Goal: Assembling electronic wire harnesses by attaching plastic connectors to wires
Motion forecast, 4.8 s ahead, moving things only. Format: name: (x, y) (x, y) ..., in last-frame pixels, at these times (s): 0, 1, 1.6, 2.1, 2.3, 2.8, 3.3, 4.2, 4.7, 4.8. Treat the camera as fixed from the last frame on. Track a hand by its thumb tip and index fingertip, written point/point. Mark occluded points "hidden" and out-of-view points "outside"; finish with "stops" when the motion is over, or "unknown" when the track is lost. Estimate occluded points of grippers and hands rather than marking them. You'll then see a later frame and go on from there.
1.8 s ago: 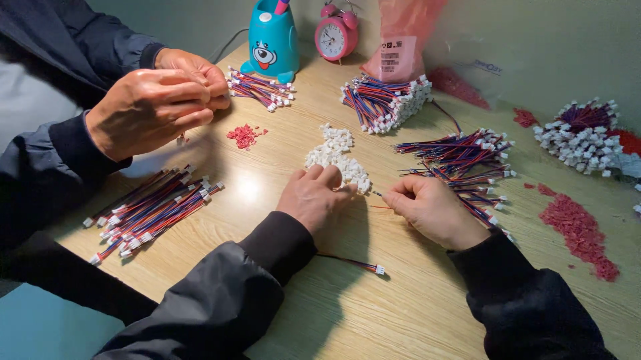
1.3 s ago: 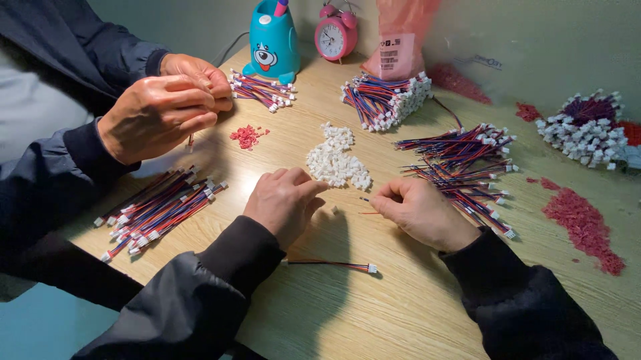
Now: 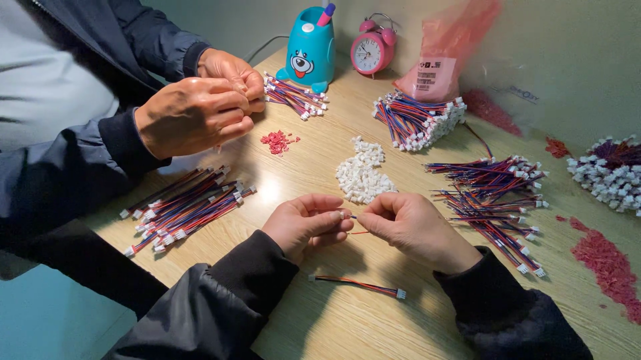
small white plastic connector: (345, 213) (349, 221) (350, 222) (350, 222) (352, 221) (351, 226) (342, 215) (342, 216) (339, 219) (338, 221)
left hand: (340, 216)/(341, 204) (345, 222)/(344, 206) (347, 223)/(346, 207) (348, 223)/(347, 207) (349, 222)/(345, 208) (354, 232)/(355, 222) (339, 215)/(342, 209) (342, 216)/(345, 210) (337, 219)/(339, 210) (339, 225)/(340, 216)

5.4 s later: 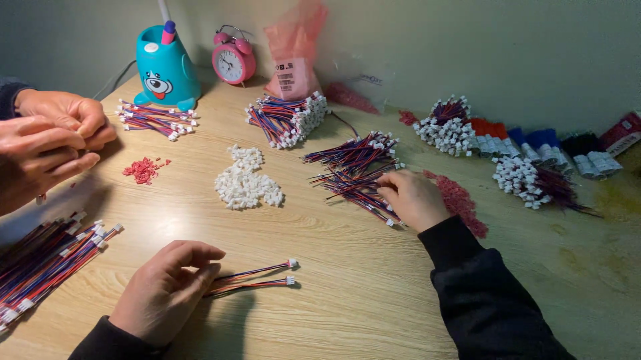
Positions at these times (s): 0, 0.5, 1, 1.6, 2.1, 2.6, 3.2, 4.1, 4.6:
red, blue and black wire harness: hidden (366, 187) (366, 170) (263, 228) (267, 225) (250, 229) (249, 226) (283, 207) (276, 215)
left hand: (213, 267)/(222, 258) (218, 273)/(228, 263) (223, 269)/(221, 236) (266, 231)/(272, 237) (228, 237)/(233, 238) (242, 233)/(246, 231) (235, 228)/(237, 228) (219, 217)/(219, 209) (237, 212)/(231, 212)
right hand: (380, 188)/(380, 186) (382, 181)/(384, 181) (384, 170)/(389, 164) (271, 240)/(265, 223) (299, 215)/(298, 212) (254, 227)/(253, 230) (255, 225)/(254, 228) (288, 206)/(287, 209) (280, 212)/(281, 213)

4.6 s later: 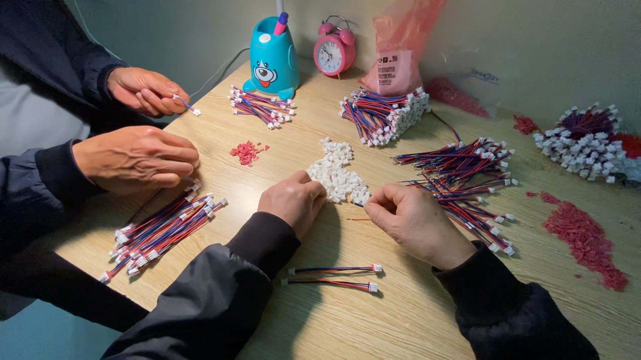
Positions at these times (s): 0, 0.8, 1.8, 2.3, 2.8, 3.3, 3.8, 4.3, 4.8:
red, blue and black wire harness: (365, 212) (324, 223) stops
left hand: (323, 201)/(317, 199) (306, 214)/(314, 209) (310, 217)/(318, 211) (309, 218)/(314, 210) (315, 218)/(316, 218) (315, 217)/(315, 219) (311, 214)/(314, 209) (318, 222)/(316, 220) (307, 210)/(313, 207)
right hand: (370, 209)/(369, 210) (327, 219)/(330, 223) (328, 221)/(334, 226) (328, 220)/(333, 227) (326, 223)/(328, 227) (324, 222)/(327, 226) stops

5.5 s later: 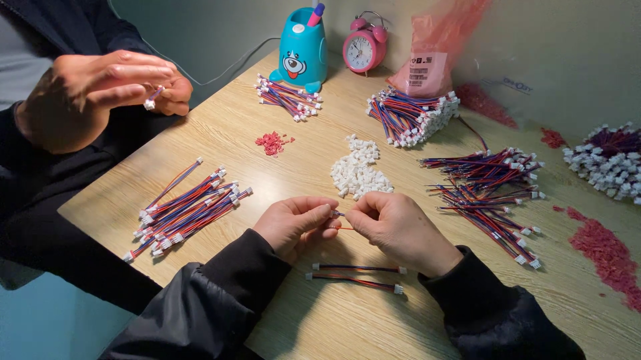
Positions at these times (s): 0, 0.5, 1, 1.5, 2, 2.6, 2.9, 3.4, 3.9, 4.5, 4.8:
red, blue and black wire harness: (347, 221) (348, 221) (348, 225) (360, 218) (355, 215) (350, 215) (358, 220) (355, 266) stops
red, blue and black wire harness: hidden hidden hidden hidden hidden hidden hidden hidden hidden (509, 233) (543, 220)
left hand: (330, 208)/(334, 205) (332, 212)/(337, 205) (336, 218)/(334, 197) (328, 212)/(326, 194) (329, 213)/(328, 195) (331, 214)/(329, 196) (334, 220)/(332, 200) (322, 256)/(331, 247) (330, 277)/(344, 265) (344, 285)/(357, 274) (341, 282)/(354, 260)
right hand: (350, 218)/(353, 224) (350, 215)/(353, 221) (346, 221)/(352, 228) (344, 221)/(343, 223) (350, 218)/(358, 223) (345, 217)/(353, 224) (355, 218)/(356, 220) (538, 236)/(533, 238) (520, 264)/(525, 259) (534, 248)/(537, 251) (576, 232)/(577, 218)

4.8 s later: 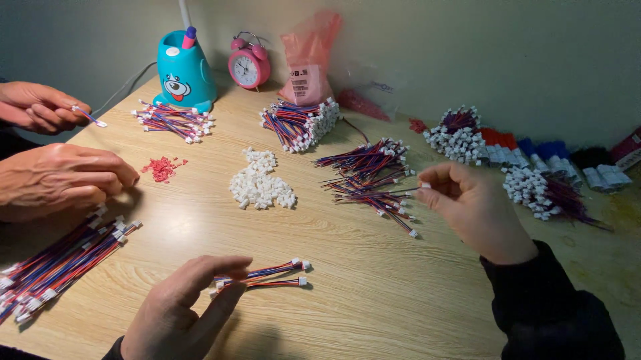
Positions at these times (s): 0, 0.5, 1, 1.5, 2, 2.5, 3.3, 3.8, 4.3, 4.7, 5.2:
red, blue and black wire harness: (399, 191) (295, 230) (287, 217) (257, 225) (258, 217) (257, 214) (284, 209) (287, 210) (284, 215) (282, 217) (261, 220)
left hand: (237, 287)/(246, 263) (300, 233)/(304, 234) (250, 226)/(253, 227) (251, 226)/(255, 226) (249, 221)/(249, 216) (248, 219)/(247, 217) (232, 213)/(230, 203) (246, 213)/(244, 209) (246, 217)/(241, 208) (232, 208)/(231, 202) (232, 205)/(239, 204)
right hand: (419, 195)/(420, 184) (302, 239)/(293, 215) (321, 217)/(314, 196) (255, 221)/(262, 228) (262, 214)/(264, 221) (259, 215)/(260, 219) (285, 203)/(283, 207) (289, 203)/(289, 205) (285, 209)/(283, 211) (284, 210)/(282, 214) (261, 215)/(263, 220)

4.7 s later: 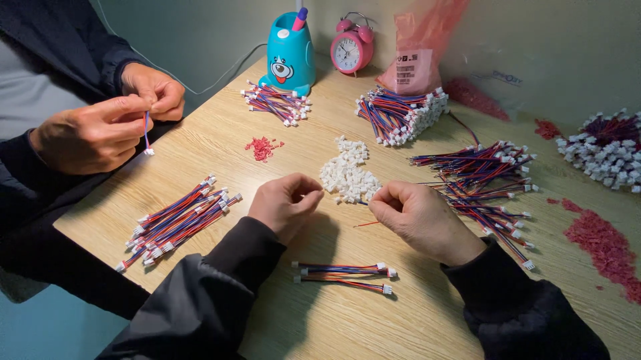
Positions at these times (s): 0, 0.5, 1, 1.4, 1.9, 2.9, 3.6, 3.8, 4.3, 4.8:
red, blue and black wire harness: (372, 215) (350, 215) (339, 207) (339, 209) (339, 213) (337, 203) (336, 203) (337, 203) (348, 220) (353, 253)
small white plastic connector: (322, 191) (328, 197) (323, 193) (324, 195) (331, 201) (322, 201) (321, 201) (322, 201) (316, 211) (314, 255)
left hand: (319, 195)/(319, 189) (323, 194)/(328, 193) (321, 194)/(328, 197) (322, 194)/(329, 198) (328, 200)/(330, 201) (320, 197)/(321, 191) (319, 197)/(321, 191) (320, 197)/(321, 190) (317, 211)/(319, 202) (333, 252)/(341, 239)
right hand: (374, 208)/(372, 211) (352, 210)/(353, 215) (344, 201)/(345, 207) (343, 204)/(347, 211) (341, 207)/(347, 214) (335, 210)/(342, 214) (335, 211)/(344, 214) (333, 210)/(340, 213) (345, 225)/(344, 208) (512, 208)/(511, 206)

